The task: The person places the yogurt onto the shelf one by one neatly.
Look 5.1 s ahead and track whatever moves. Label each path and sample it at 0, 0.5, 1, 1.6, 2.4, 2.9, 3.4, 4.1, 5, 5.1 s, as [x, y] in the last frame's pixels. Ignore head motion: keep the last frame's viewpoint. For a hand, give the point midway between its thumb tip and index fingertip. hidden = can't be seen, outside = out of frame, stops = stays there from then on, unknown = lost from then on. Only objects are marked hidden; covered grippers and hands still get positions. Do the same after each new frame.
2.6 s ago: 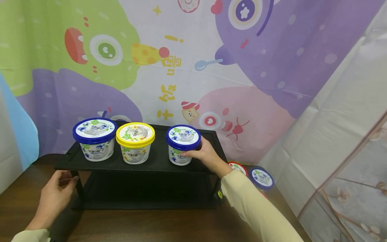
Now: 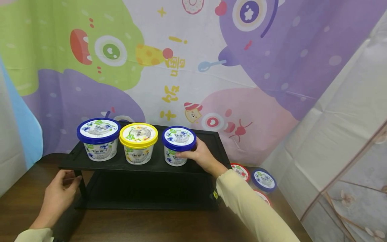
right hand: [178, 143] [177, 142] [176, 143] [176, 143] [175, 143] [175, 143] [175, 144] [175, 145] [210, 147] [215, 149]

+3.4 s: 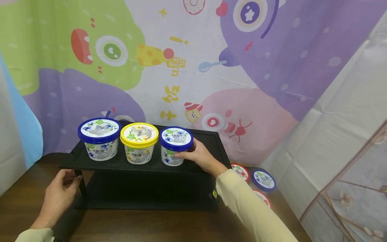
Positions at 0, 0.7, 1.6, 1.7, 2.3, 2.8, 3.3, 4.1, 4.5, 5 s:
white yogurt cup with red lid: [262, 199] [262, 199] [262, 199] [262, 199] [262, 199] [262, 199] [256, 206] [256, 206] [256, 206] [253, 203]
right hand: [176, 144] [175, 145] [210, 147] [216, 149] [246, 164] [263, 183] [258, 196] [252, 202] [250, 201] [247, 199]

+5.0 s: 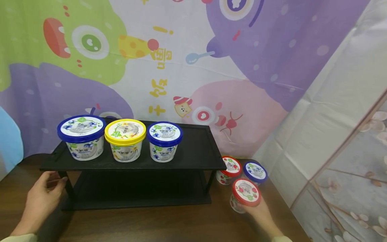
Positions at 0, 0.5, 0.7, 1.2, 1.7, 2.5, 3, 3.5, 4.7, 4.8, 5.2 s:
white yogurt cup with red lid: [244, 196] [242, 193] [240, 194] [231, 193] [225, 190] [218, 192] [212, 192] [206, 191] [193, 190] [193, 189] [188, 189]
right hand: [239, 191] [236, 189] [235, 189] [227, 188] [221, 188] [216, 188] [209, 187] [204, 186] [192, 184] [192, 184] [188, 182]

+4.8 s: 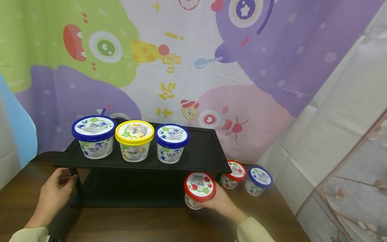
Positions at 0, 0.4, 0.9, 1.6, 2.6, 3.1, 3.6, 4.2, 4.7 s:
white yogurt cup with red lid: [199, 190] [195, 189] [190, 189] [183, 188] [174, 189] [170, 188] [166, 187] [162, 187] [158, 186]
right hand: [197, 186] [193, 184] [188, 185] [182, 184] [173, 184] [169, 183] [166, 183] [162, 182] [158, 181]

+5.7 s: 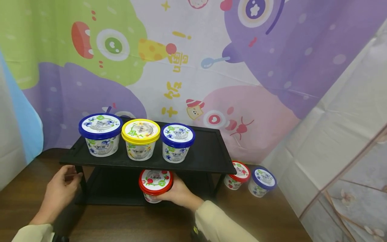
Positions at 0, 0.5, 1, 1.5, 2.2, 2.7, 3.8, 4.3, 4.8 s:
white yogurt cup with red lid: [155, 185] [152, 185] [151, 185] [148, 185] [145, 184] [142, 184] [137, 183] [133, 183] [128, 182]
right hand: [157, 179] [154, 179] [152, 179] [149, 177] [147, 177] [143, 177] [139, 175] [134, 175] [130, 175]

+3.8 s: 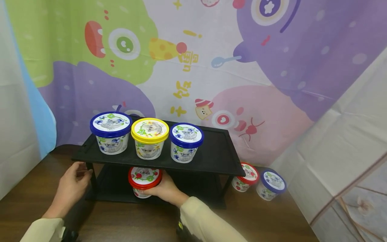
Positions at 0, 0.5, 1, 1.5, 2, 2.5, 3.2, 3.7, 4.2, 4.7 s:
white yogurt cup with red lid: [145, 181] [141, 181] [136, 180] [132, 179] [129, 178] [125, 178] [123, 178] [119, 178] [117, 177] [115, 177]
right hand: [146, 173] [142, 173] [138, 173] [134, 172] [132, 172] [127, 172] [125, 172] [120, 172] [118, 171] [116, 172]

